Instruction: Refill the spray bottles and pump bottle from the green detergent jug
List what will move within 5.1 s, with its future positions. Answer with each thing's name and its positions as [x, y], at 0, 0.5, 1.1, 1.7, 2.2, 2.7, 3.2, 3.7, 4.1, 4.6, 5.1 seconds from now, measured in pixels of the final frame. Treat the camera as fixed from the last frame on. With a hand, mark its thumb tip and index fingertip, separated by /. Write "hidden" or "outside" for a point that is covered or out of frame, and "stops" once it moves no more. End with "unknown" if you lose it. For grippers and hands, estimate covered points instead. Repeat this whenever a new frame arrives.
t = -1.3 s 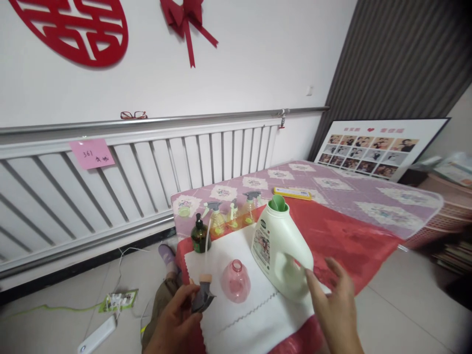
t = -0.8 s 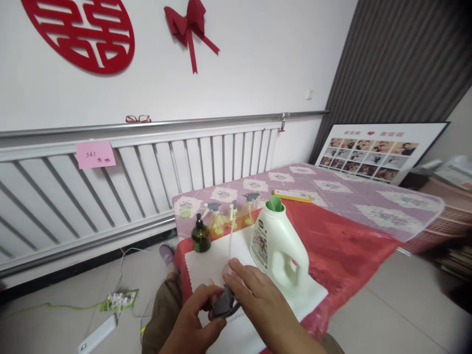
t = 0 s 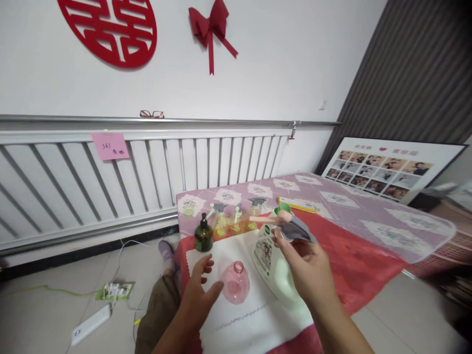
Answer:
pink spray bottle: [236, 282] [236, 281] [236, 282] [236, 282] [233, 283] [232, 283] [232, 284] [237, 283] [242, 282] [248, 288] [246, 291]
grey spray head with pink nozzle: [295, 228] [271, 230] [245, 245] [243, 249] [240, 258] [239, 261] [238, 259] [241, 261] stops
left hand: [218, 282]/[210, 257] [234, 300]/[223, 263] [236, 302]/[225, 265] [235, 301]/[226, 267] [235, 300]/[228, 266] [235, 300]/[229, 267] [234, 302]/[229, 267] [239, 278]/[238, 267] [248, 270]/[240, 270] [244, 269]/[245, 262] [241, 268]/[241, 264]
right hand: [275, 236]/[276, 230] [260, 237]/[261, 238] [240, 254]/[242, 258] [241, 260]/[241, 258] [237, 266]/[234, 261] [237, 269]/[234, 266] [235, 268]/[236, 266] [239, 273]/[242, 270] [238, 272]/[243, 272] [248, 274]/[241, 256] [245, 272]/[239, 260]

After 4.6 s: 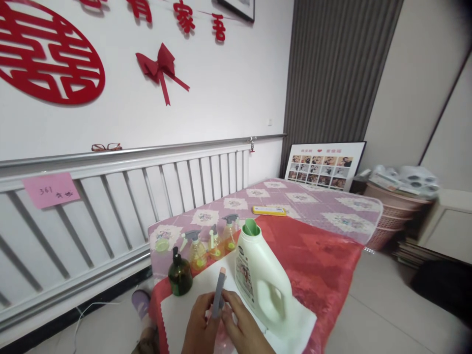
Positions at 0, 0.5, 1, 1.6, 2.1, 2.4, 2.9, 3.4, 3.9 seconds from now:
pink spray bottle: [224, 332] [222, 337] [220, 338] [219, 335] [220, 336] [219, 335] [214, 327] stops
left hand: [221, 306]/[222, 295] [217, 306]/[217, 300] [221, 310]/[216, 298] [217, 309]/[220, 298] [215, 309]/[217, 300] [215, 318]/[215, 302] [217, 319]/[218, 303] [218, 319]/[217, 300] [217, 322]/[215, 299]
right hand: [225, 311]/[215, 289] [221, 309]/[214, 295] [217, 310]/[217, 291] [221, 306]/[213, 292] [219, 306]/[214, 288] [218, 306]/[210, 294] [215, 307]/[212, 293] stops

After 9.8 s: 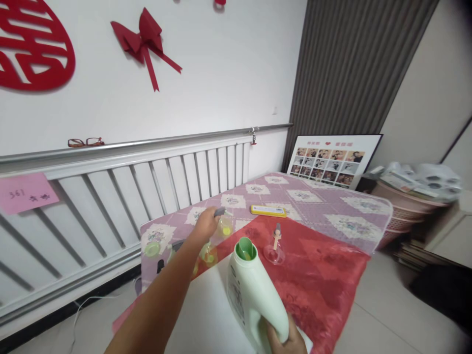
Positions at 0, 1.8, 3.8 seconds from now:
yellow spray bottle: [226, 228] [211, 349] [204, 347]
grey spray head with pale yellow nozzle: [221, 211] [211, 321] [207, 327]
left hand: [220, 216]/[220, 215] outside/[207, 325] outside/[205, 325]

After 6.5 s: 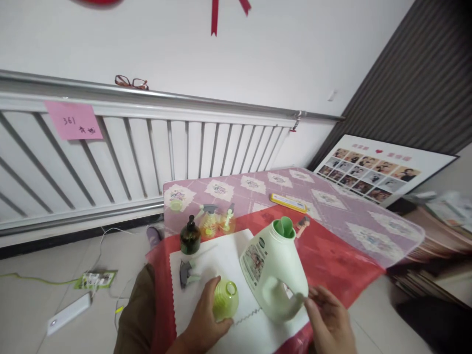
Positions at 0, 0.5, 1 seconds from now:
green detergent jug: [274, 270] [282, 270] [307, 299]
yellow spray bottle: [225, 299] [224, 284] [224, 287]
left hand: [224, 322]/[218, 278] [225, 302]/[215, 267] [224, 305]/[214, 269]
right hand: [306, 297]/[313, 289] [294, 280]/[294, 274] [324, 298]/[316, 285]

